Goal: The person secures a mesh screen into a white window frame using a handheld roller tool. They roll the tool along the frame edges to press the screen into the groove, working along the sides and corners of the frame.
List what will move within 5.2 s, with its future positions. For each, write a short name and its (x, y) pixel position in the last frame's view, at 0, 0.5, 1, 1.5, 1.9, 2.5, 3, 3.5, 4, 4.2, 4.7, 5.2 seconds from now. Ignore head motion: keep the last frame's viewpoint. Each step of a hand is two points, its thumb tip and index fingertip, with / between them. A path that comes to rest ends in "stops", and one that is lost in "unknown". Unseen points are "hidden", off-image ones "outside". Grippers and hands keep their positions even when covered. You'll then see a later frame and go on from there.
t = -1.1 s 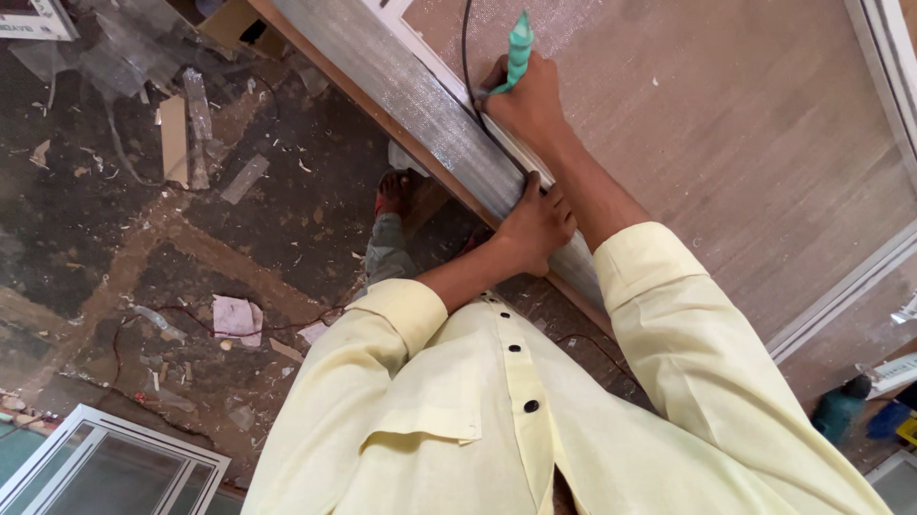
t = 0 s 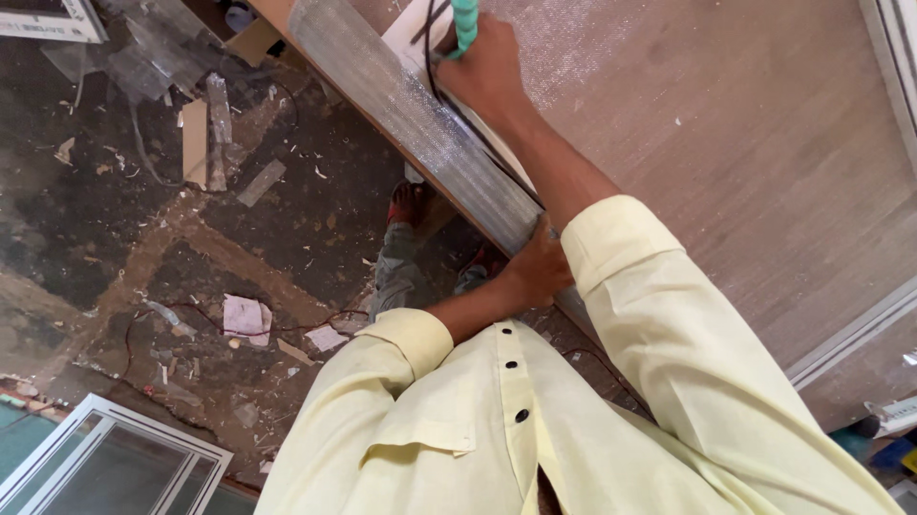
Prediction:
green-handled spline roller: (464, 23) (606, 98) (741, 170) (648, 252) (646, 258) (642, 240) (750, 299) (723, 321) (711, 301) (669, 248) (719, 320) (690, 286)
black rubber spline cord: (431, 79) (463, 93) (703, 242) (703, 242) (703, 242) (661, 234) (663, 242) (663, 242) (661, 242) (642, 200) (664, 250) (659, 240)
left hand: (549, 297)/(574, 271) (553, 295)/(574, 263) (575, 287)/(628, 225) (573, 261)/(633, 206) (596, 267)/(649, 210) (592, 273)/(647, 221) (591, 257)/(636, 213) (595, 253)/(637, 214) (611, 242)/(633, 219) (616, 248)/(636, 221) (604, 267)/(637, 218) (609, 271)/(641, 226)
right hand: (443, 58)/(446, 48) (448, 57)/(454, 41) (703, 170)/(697, 158) (662, 254)/(661, 243) (661, 254)/(662, 247) (647, 233)/(657, 216) (710, 286)/(719, 284) (699, 300)/(707, 295) (687, 274)/(694, 273) (659, 234)/(665, 231) (703, 300)/(708, 294) (675, 274)/(680, 268)

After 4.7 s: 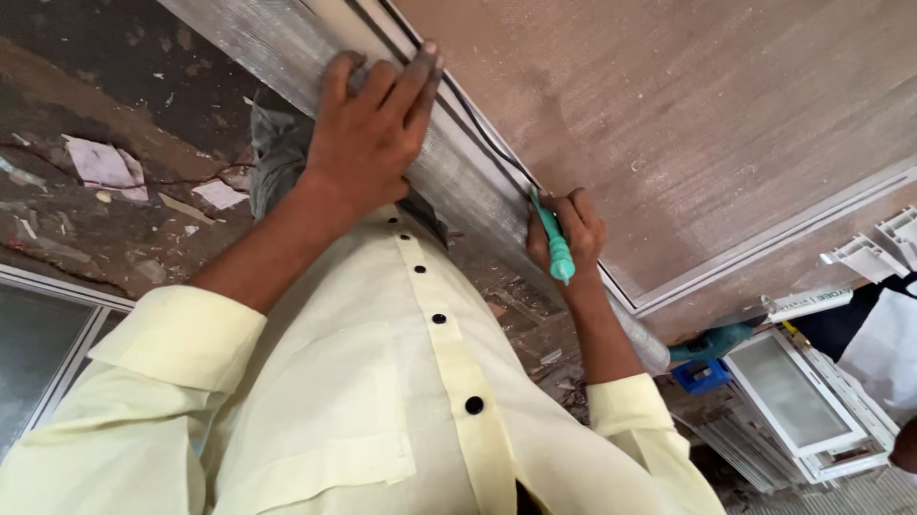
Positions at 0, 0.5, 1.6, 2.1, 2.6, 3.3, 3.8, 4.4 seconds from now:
green-handled spline roller: (552, 235) (511, 187) (528, 215) (509, 190) (463, 197) (420, 192) (282, 119) (406, 175)
black rubber spline cord: (480, 126) (457, 108) (471, 142) (445, 138) (352, 110) (290, 89) (179, 32) (257, 12)
left hand: (389, 146)/(432, 64) (397, 155)/(432, 79) (409, 148)/(437, 90) (381, 168)/(402, 114) (217, 108)/(237, 58) (139, 71)/(138, 30) (93, 38)/outside (148, 88)/outside
right hand: (540, 204)/(544, 198) (495, 165)/(498, 157) (511, 190)/(513, 189) (491, 182)/(498, 181) (453, 193)/(457, 187) (412, 181)/(418, 177) (269, 88)/(269, 84) (386, 152)/(396, 151)

